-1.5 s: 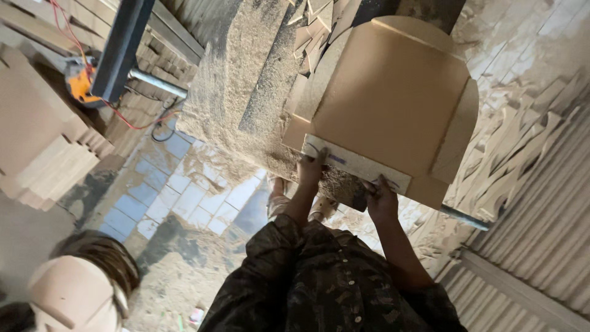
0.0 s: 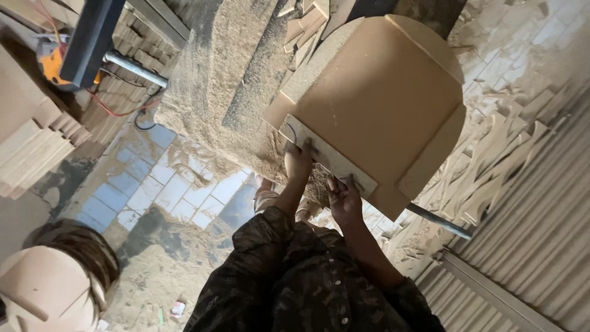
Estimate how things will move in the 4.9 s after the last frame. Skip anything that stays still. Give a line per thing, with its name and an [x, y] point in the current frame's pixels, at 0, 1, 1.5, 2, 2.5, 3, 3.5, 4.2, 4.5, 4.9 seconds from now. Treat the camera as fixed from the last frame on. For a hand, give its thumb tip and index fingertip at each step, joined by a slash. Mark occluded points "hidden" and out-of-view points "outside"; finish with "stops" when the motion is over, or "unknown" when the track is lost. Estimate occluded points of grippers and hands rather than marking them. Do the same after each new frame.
round-cut MDF board with edge strips: [369, 113] [379, 93] [414, 55] [376, 103] [371, 108] [370, 111] [368, 111] [370, 104] [379, 83] [383, 73]
left hand: [310, 135]/[312, 144] [311, 121]/[312, 135] [345, 60]/[348, 82] [311, 131]/[313, 140] [307, 124]/[310, 138] [302, 122]/[305, 136] [299, 111]/[301, 125] [314, 119]/[312, 131] [325, 89]/[319, 104] [332, 72]/[324, 89]
right hand: [352, 165]/[340, 166] [353, 155]/[346, 157] [380, 103]/[371, 108] [414, 180]/[408, 170] [405, 175]/[399, 168] [398, 179]/[394, 170] [383, 183]/[382, 171] [371, 175]/[369, 168] [380, 150]/[376, 145] [384, 137]/[381, 135]

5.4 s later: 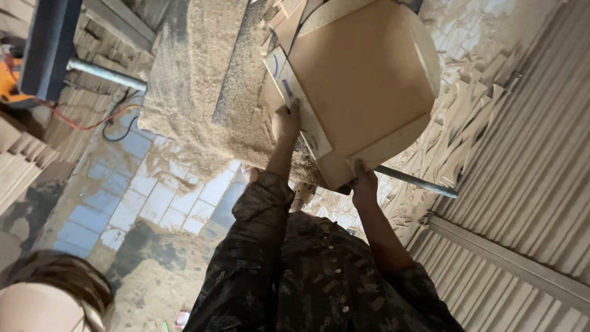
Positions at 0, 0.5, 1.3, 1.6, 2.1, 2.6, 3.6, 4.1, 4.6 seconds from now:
round-cut MDF board with edge strips: [358, 88] [355, 85] [366, 47] [359, 84] [358, 78] [360, 58] [362, 72] [360, 79] [361, 77]
left hand: [300, 89]/[296, 104] [304, 113]/[301, 126] [310, 62]/[303, 80] [299, 102]/[296, 116] [293, 113]/[287, 125] [296, 72]/[292, 84] [289, 99]/[279, 100] [283, 97]/[277, 105] [270, 82]/[263, 93]
right hand: [360, 148]/[357, 145] [360, 141]/[353, 142] [359, 108]/[352, 111] [349, 146]/[345, 147] [336, 140]/[331, 142] [335, 112]/[326, 119] [357, 135]/[349, 134] [353, 143]/[350, 141] [346, 135]/[340, 136]

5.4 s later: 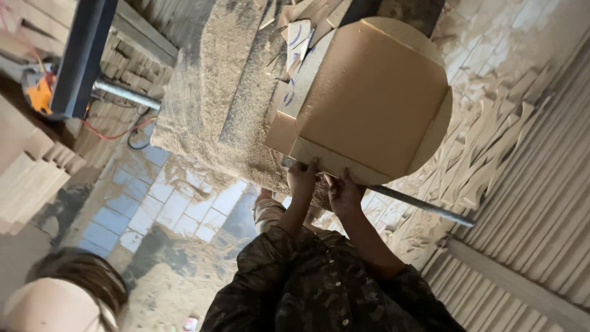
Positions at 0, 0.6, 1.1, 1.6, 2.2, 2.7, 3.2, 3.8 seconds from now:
round-cut MDF board with edge strips: [372, 101] [403, 42] [375, 90] [369, 98] [366, 103] [366, 97] [369, 98] [384, 63]
left hand: [317, 155]/[316, 163] [342, 73]/[334, 90] [319, 143]/[316, 154] [309, 147]/[310, 155] [303, 145]/[304, 158] [301, 126]/[302, 141] [309, 123]/[305, 132] [320, 72]/[319, 88]
right hand: [347, 160]/[337, 158] [370, 83]/[355, 89] [432, 153]/[414, 152] [429, 144]/[416, 154] [421, 152]/[410, 162] [411, 149]/[404, 155] [399, 153]/[397, 158] [408, 119]/[404, 121]

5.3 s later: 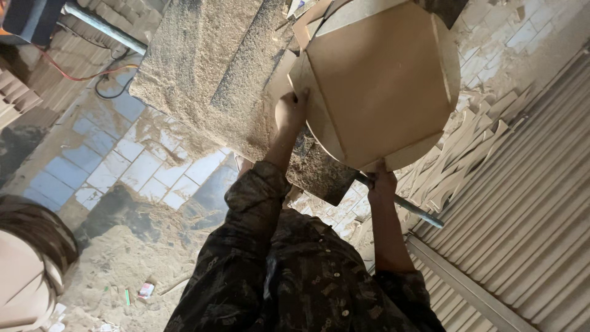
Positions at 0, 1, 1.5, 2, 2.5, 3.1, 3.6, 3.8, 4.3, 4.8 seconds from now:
round-cut MDF board with edge strips: [374, 83] [386, 68] [375, 94] [374, 95] [373, 94] [383, 80] [380, 87] [378, 90] [381, 87] [382, 101]
left hand: [310, 80]/[305, 98] [324, 74]/[318, 87] [308, 107]/[303, 115] [307, 97]/[301, 109] [308, 110]/[302, 103] [319, 85]/[312, 94] [309, 78]/[304, 91] [308, 92]/[305, 102] [311, 77]/[304, 91] [297, 110]/[289, 122]
right hand: [384, 148]/[379, 151] [379, 136]/[373, 138] [368, 158]/[364, 162] [403, 157]/[391, 158] [392, 155]/[382, 157] [394, 146]/[386, 150] [371, 154]/[365, 156] [367, 155]/[364, 156] [358, 150]/[355, 148] [374, 163]/[368, 156]

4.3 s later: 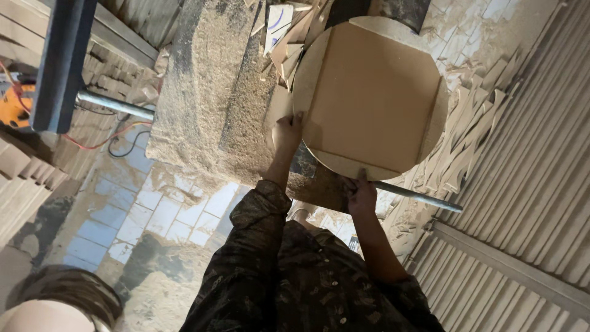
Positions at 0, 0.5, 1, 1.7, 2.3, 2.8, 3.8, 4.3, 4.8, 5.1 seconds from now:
round-cut MDF board with edge strips: [371, 98] [375, 111] [352, 151] outside outside outside hidden hidden hidden hidden
square MDF board with edge strips: hidden outside outside outside outside outside outside outside [159, 254] [272, 233]
left hand: [304, 104]/[300, 116] [299, 136]/[294, 148] [168, 323]/[170, 328] outside outside outside outside outside outside [206, 280]/[219, 275]
right hand: [363, 159]/[360, 157] [381, 168]/[374, 163] [362, 191]/[357, 177] outside outside/[134, 325] [83, 297]/[99, 280] [72, 297]/[91, 286] [146, 304]/[161, 295] outside/[237, 312] [309, 321]/[304, 297]

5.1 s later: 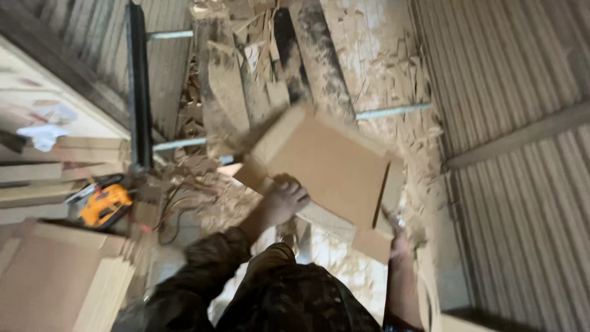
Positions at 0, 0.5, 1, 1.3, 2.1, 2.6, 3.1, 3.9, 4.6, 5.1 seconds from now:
square MDF board with edge strips: [324, 177] [331, 131] [322, 84] [323, 89] [321, 80] [319, 79] [318, 59] [327, 83] stops
left hand: [297, 205]/[304, 196] [299, 167]/[278, 156] [313, 106]/[312, 113] [312, 121]/[316, 131] [305, 114]/[307, 124] [301, 110]/[302, 116] [293, 82]/[295, 92] [306, 120]/[307, 127] [301, 118]/[304, 128] [296, 114]/[297, 123]
right hand: [395, 215]/[379, 209] [377, 143]/[380, 138] [368, 82]/[371, 71] [368, 93]/[371, 76] [363, 92]/[368, 75] [361, 90]/[366, 75] [352, 69]/[358, 57] [367, 95]/[372, 81] [363, 96]/[368, 83] [361, 98]/[368, 87]

